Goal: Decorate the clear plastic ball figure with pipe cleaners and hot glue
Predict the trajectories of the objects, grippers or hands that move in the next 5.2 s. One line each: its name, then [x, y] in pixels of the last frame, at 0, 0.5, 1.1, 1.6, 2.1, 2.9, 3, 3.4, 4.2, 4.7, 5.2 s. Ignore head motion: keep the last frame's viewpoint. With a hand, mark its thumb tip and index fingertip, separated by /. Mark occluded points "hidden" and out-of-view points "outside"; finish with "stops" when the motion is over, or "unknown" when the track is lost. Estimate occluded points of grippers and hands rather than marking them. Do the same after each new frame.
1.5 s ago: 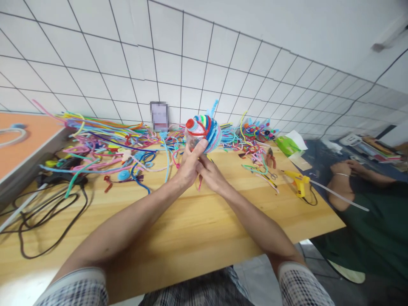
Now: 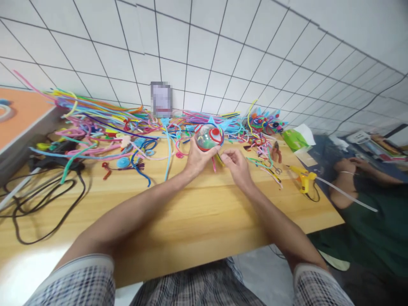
clear plastic ball figure decorated with pipe cleaners: [209, 138] [214, 140] [210, 145] [209, 146] [209, 148] [210, 147] [210, 148] [210, 149] [211, 147] [214, 152] [214, 152]
left hand: [221, 146]/[202, 131] [216, 155]/[205, 135] [205, 156]/[199, 140] [203, 159]/[199, 136] [201, 159]/[201, 139] [203, 159]/[200, 145] [204, 160]/[199, 142] [205, 159]/[202, 138] [205, 158]/[203, 141] [205, 153]/[197, 142] [245, 216]/[234, 219]
right hand: [216, 157]/[218, 158] [216, 152]/[220, 145] [212, 157]/[215, 149] [211, 158]/[214, 151] [212, 159]/[215, 148] [212, 158]/[215, 147] [212, 159]/[216, 147] [211, 159]/[216, 147] [214, 169]/[214, 172] [251, 186]/[254, 190] [243, 207]/[244, 216]

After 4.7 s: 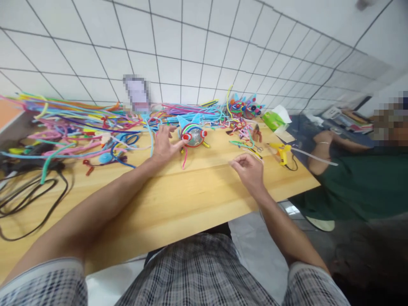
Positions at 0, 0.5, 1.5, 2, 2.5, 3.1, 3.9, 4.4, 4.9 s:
left hand: [186, 140]/[178, 130] [223, 183]/[215, 189] [210, 174]/[202, 182] [214, 185]/[207, 192] [218, 187]/[218, 191] [194, 149]/[184, 128] [193, 147]/[185, 135] stops
right hand: [229, 160]/[233, 164] [223, 178]/[224, 186] [213, 187]/[218, 188] [214, 210]/[200, 199] [192, 208]/[191, 205] [199, 147]/[200, 132] [198, 145]/[201, 132] [199, 143]/[201, 132] [201, 140]/[204, 138]

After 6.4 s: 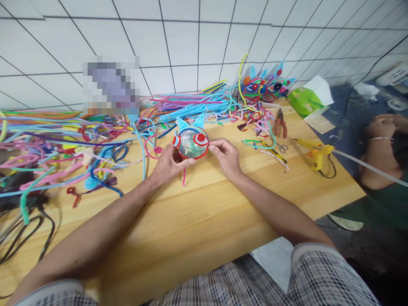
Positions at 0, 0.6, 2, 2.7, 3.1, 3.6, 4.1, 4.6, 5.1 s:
clear plastic ball figure decorated with pipe cleaners: [192, 143] [188, 148] [180, 144] [183, 143] [184, 140] [181, 142] [182, 142] [177, 147] [180, 148]
right hand: [208, 144]/[208, 146] [199, 153]/[206, 153] [190, 150]/[200, 137] [196, 146]/[203, 137] [209, 138]/[204, 136] [205, 138]/[198, 132] [206, 139]/[202, 135] [193, 155]/[203, 136] [192, 155]/[202, 139]

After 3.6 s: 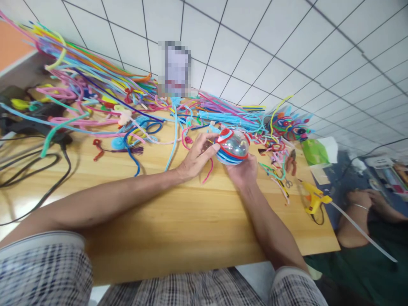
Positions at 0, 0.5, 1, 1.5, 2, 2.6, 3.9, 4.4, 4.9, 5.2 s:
clear plastic ball figure decorated with pipe cleaners: [232, 145] [229, 145] [225, 148] [223, 149] [222, 149] [223, 150] [224, 145] stops
left hand: [219, 146]/[220, 138] [225, 155]/[218, 138] [226, 166]/[219, 140] [224, 166]/[217, 141] [223, 167]/[215, 142] [224, 166]/[216, 141] [221, 164]/[219, 137] [222, 162]/[220, 137] [220, 168]/[219, 137] [224, 167]/[220, 137]
right hand: [242, 149]/[235, 140] [241, 150]/[236, 145] [234, 160]/[243, 146] [231, 159]/[239, 149] [232, 159]/[237, 150] [228, 161]/[237, 149] [234, 154]/[231, 140] [234, 157]/[230, 144] [237, 157]/[233, 143] [233, 156]/[232, 145]

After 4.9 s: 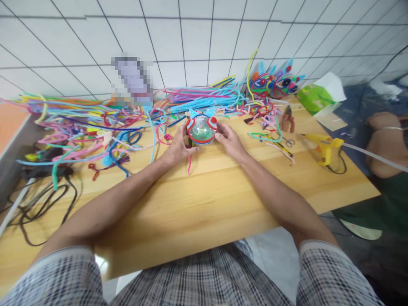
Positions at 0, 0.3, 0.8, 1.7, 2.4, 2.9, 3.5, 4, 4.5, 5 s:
left hand: [203, 151]/[193, 123] [205, 148]/[195, 123] [211, 144]/[195, 123] [210, 142]/[192, 123] unknown
right hand: [213, 134]/[210, 123] [211, 135]/[211, 125] [211, 136]/[210, 126] [227, 132]/[227, 141] [213, 133]/[215, 132] [217, 134]/[217, 134] [212, 140]/[213, 128] [211, 140]/[215, 126] stops

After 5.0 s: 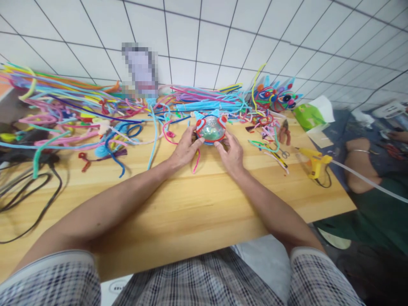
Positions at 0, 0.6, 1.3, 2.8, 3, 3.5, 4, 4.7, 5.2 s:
left hand: [205, 139]/[203, 129] [204, 137]/[202, 127] [207, 142]/[201, 126] [205, 137]/[199, 126] [206, 136]/[204, 126] [206, 127]/[205, 128] [164, 84]/[154, 89] [217, 145]/[199, 122] [216, 147]/[199, 123]

